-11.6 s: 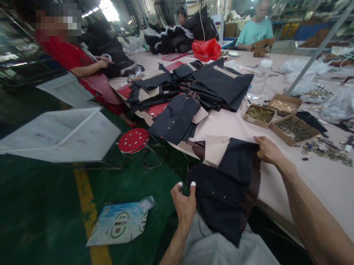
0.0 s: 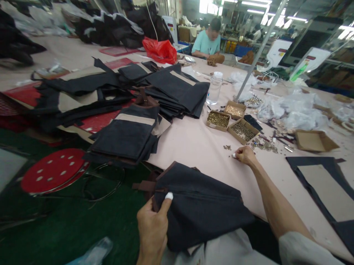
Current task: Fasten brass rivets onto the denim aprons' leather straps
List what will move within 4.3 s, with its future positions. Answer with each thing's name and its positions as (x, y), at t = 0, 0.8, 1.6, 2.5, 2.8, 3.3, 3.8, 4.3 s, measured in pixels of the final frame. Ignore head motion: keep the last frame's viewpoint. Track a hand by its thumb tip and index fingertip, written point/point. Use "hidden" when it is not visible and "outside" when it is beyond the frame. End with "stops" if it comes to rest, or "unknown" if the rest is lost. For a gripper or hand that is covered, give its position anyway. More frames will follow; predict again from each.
dark denim apron with brown leather straps: (196, 206) (197, 232) (192, 241) (204, 218) (208, 227) (201, 219) outside outside
small brass rivet: (234, 157) (229, 165) (172, 210) (178, 196) (179, 200) (177, 210) (183, 224) hidden
small brass rivet: hidden hidden hidden hidden hidden (225, 165) (206, 207) (181, 240)
left hand: (172, 194)/(168, 192) (161, 214)/(164, 222) (170, 218)/(167, 237) (176, 205)/(173, 198) (178, 212)/(175, 204) (174, 222)/(173, 213) (182, 234)/(182, 226) (179, 241)/(183, 232)
right hand: (236, 155)/(237, 158) (232, 166)/(230, 163) (176, 206)/(181, 211) (230, 158)/(231, 155) (228, 161)/(228, 156) (228, 167)/(228, 169) (213, 209)/(211, 207) (188, 238)/(187, 241)

